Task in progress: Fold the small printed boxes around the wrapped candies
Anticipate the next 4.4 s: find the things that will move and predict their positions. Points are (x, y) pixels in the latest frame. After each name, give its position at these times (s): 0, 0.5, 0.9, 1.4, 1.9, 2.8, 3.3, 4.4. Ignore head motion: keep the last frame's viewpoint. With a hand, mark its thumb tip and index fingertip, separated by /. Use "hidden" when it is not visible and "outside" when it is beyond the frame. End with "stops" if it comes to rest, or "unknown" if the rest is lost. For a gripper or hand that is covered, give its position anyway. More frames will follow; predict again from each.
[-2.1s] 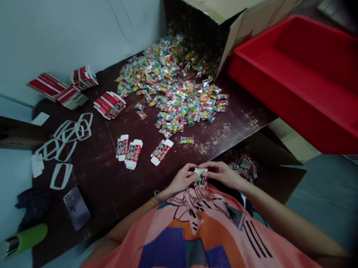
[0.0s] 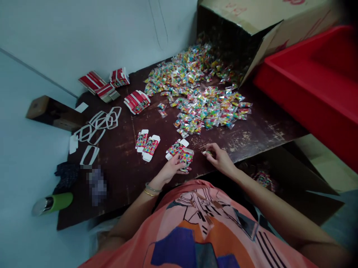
small colorful printed box: (186, 159) (203, 167) (199, 164) (198, 163) (201, 169) hidden hidden hidden
small colorful printed box: (176, 148) (176, 148) (176, 148) (176, 148) (176, 148) (195, 169) (201, 170) (206, 173)
left hand: (189, 164)/(188, 156) (206, 177)/(208, 161) (193, 155)/(205, 163) (198, 162)/(206, 163) (208, 173)/(211, 168) (202, 177)/(202, 167) (209, 175)/(204, 171) (207, 169)/(200, 155)
right hand: (205, 155)/(204, 152) (201, 154)/(204, 155) (210, 156)/(208, 152) (203, 163)/(196, 160) (207, 168)/(201, 164) (196, 173)/(196, 172) (199, 166)/(197, 167) (212, 162)/(213, 158)

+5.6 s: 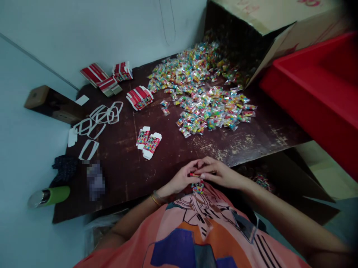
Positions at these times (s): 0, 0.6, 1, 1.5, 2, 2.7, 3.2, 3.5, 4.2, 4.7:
small colorful printed box: (197, 183) (193, 160) (199, 163) (203, 166) (201, 165) (198, 163) (276, 172) hidden hidden hidden
small colorful printed box: (152, 145) (152, 145) (152, 145) (152, 145) (152, 145) (152, 145) (151, 145) (158, 141) (200, 175) (206, 172)
left hand: (201, 180)/(203, 161) (197, 165)/(198, 156) (206, 171)/(205, 163) (208, 173)/(208, 164) (200, 158)/(207, 161) (202, 169)/(205, 162) (153, 145)/(145, 142) (161, 145)/(163, 150) (203, 181)/(203, 178) (204, 169)/(199, 159)
right hand: (203, 173)/(196, 170) (210, 149)/(207, 146) (206, 158)/(206, 151) (205, 159)/(203, 162) (212, 160)/(207, 154) (204, 162)/(197, 158) (270, 157)/(272, 158) (222, 151)/(219, 147) (196, 172)/(196, 173) (214, 162)/(214, 166)

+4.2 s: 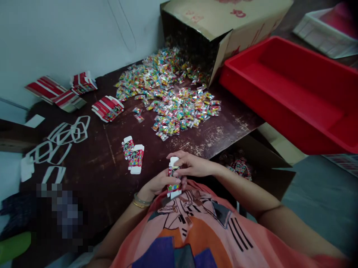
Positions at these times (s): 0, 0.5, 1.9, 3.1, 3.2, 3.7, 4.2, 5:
small colorful printed box: (174, 179) (181, 174) (166, 188) (175, 164) (173, 165) (173, 174) hidden hidden
small colorful printed box: (136, 159) (136, 159) (136, 159) (136, 159) (136, 159) (136, 159) (135, 161) (160, 151)
left hand: (182, 182)/(183, 179) (182, 171)/(177, 161) (162, 191)/(167, 184) (178, 167)/(181, 164) (177, 166)/(181, 163) (177, 166)/(181, 161) (139, 163)/(128, 160) (163, 162)/(159, 147)
right hand: (174, 176)/(175, 177) (190, 161)/(191, 165) (189, 125)/(187, 124) (181, 164)/(178, 161) (181, 165)/(174, 163) (176, 165)/(169, 160) (228, 153)/(227, 151) (166, 159)/(164, 160)

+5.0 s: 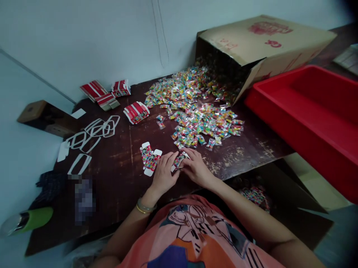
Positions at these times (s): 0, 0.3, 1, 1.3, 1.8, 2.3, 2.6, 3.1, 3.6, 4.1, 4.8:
small colorful printed box: (179, 160) (177, 171) (188, 181) (192, 190) (189, 207) (188, 209) (179, 203) (172, 194) (153, 189) (176, 179) (182, 181)
wrapped yellowish candy: hidden hidden hidden hidden hidden hidden (216, 142) (175, 153) (95, 181) stops
left hand: (180, 171)/(179, 156) (187, 177)/(184, 170) (193, 173)/(188, 166) (194, 185)/(192, 178) (192, 192)/(191, 176) (190, 200)/(190, 178) (178, 202)/(189, 187) (175, 203)/(178, 196) (162, 197)/(164, 187) (186, 187)/(186, 177) (189, 183)/(190, 179)
right hand: (183, 169)/(182, 169) (176, 174)/(179, 171) (198, 172)/(200, 170) (199, 176)/(199, 180) (190, 188)/(189, 197) (188, 201)/(182, 199) (215, 147)/(211, 140) (170, 157)/(169, 151) (207, 172)/(207, 159) (185, 175)/(180, 168) (189, 175)/(185, 173)

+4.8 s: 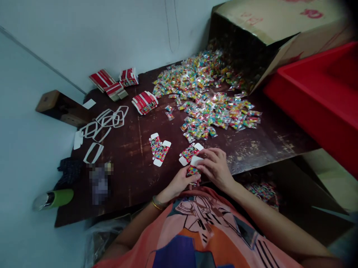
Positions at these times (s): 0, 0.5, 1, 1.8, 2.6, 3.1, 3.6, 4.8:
small colorful printed box: (190, 153) (190, 153) (190, 153) (195, 169) (201, 173) (204, 188) (200, 191) (196, 163)
left hand: (200, 175)/(200, 171) (200, 174)/(204, 174) (202, 176)/(208, 171) (204, 179)/(205, 175) (211, 176)/(206, 168) (202, 181)/(201, 182) (200, 184)/(195, 163) (202, 173)/(202, 159)
right hand: (200, 167)/(196, 165) (202, 173)/(197, 168) (205, 176)/(198, 167) (201, 170)/(196, 159) (206, 170)/(207, 165) (207, 183)/(202, 179) (199, 179)/(196, 181) (201, 159)/(198, 159)

